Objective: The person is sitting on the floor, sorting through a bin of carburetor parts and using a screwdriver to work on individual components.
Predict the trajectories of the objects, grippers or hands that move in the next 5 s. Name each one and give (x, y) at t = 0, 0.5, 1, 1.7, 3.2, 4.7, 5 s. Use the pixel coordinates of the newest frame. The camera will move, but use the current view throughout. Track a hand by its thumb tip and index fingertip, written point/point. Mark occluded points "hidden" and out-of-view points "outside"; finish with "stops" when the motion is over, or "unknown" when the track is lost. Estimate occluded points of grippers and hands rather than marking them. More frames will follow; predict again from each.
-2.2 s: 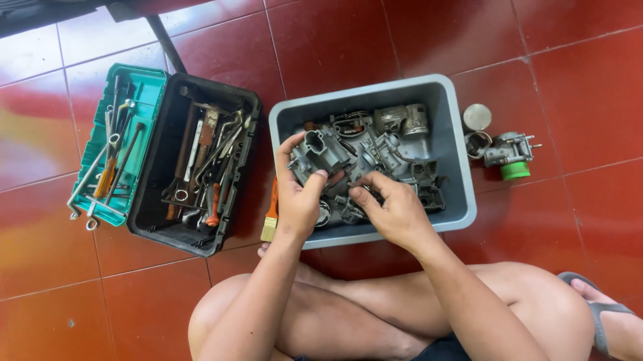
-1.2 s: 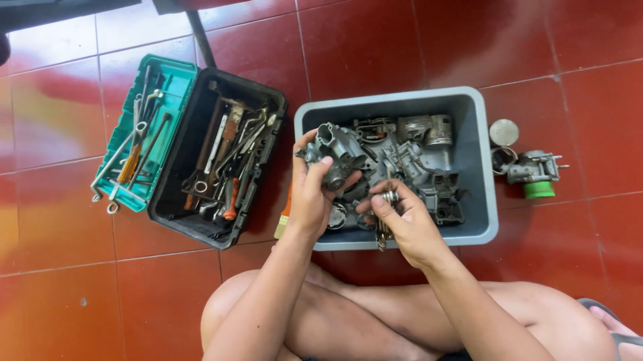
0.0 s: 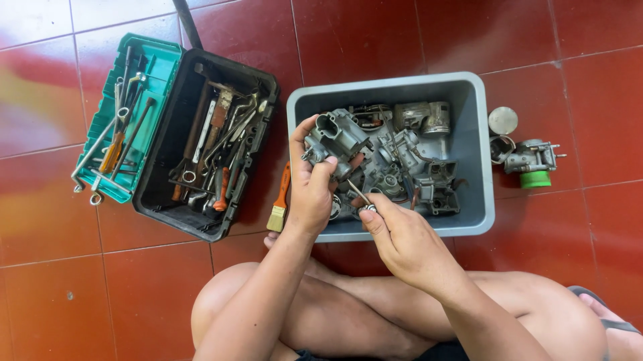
grey metal carburetor body: (335, 141) (334, 142) (334, 142) (333, 143) (312, 141) (320, 136) (325, 141)
folding metal multi-tool screwdriver: (370, 207) (371, 206) (370, 206) (370, 207) (372, 149) (406, 190) (398, 182)
left hand: (331, 156)/(314, 117) (332, 160)/(315, 119) (335, 161)/(317, 121) (330, 160)/(312, 122) (315, 148)/(291, 124) (316, 144)/(300, 121) (320, 150)/(305, 124)
right hand: (365, 211)/(354, 205) (368, 210)/(357, 205) (366, 211)/(357, 203) (364, 212)/(356, 204) (360, 176)/(359, 148) (408, 183)/(409, 160) (388, 187)/(391, 197)

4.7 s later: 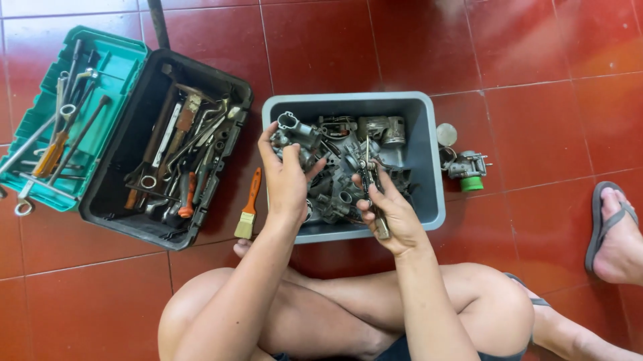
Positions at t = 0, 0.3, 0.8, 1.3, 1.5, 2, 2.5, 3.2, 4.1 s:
grey metal carburetor body: (296, 138) (301, 143) (304, 144) (306, 142) (307, 142) (318, 145) (322, 144) (318, 142) (324, 144)
folding metal multi-tool screwdriver: (373, 191) (366, 183) (349, 198) (353, 198) (353, 199) (358, 200) (364, 213) (371, 206) (366, 225)
left hand: (294, 145)/(276, 124) (298, 150)/(281, 127) (302, 154)/(285, 124) (303, 153)/(288, 122) (305, 154)/(289, 122) (313, 157)/(304, 119) (314, 157)/(309, 120) (311, 158)/(302, 123) (319, 169)/(309, 127)
right hand: (375, 183)/(374, 164) (357, 187)/(360, 197) (339, 209)/(337, 187) (343, 207)/(339, 188) (344, 209)/(339, 190) (350, 212)/(341, 193) (364, 198)/(345, 188) (366, 190)/(351, 174) (363, 194)/(341, 202)

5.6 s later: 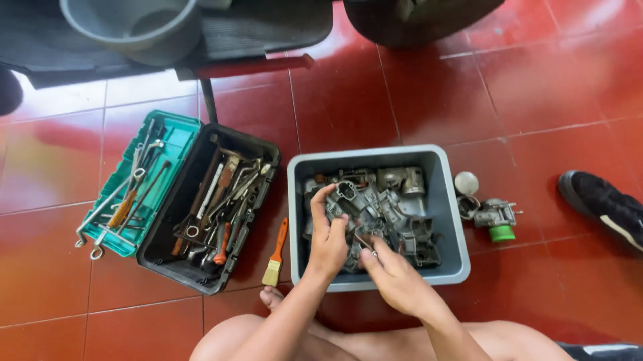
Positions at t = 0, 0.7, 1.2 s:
folding metal multi-tool screwdriver: (369, 244) (379, 267) (384, 276)

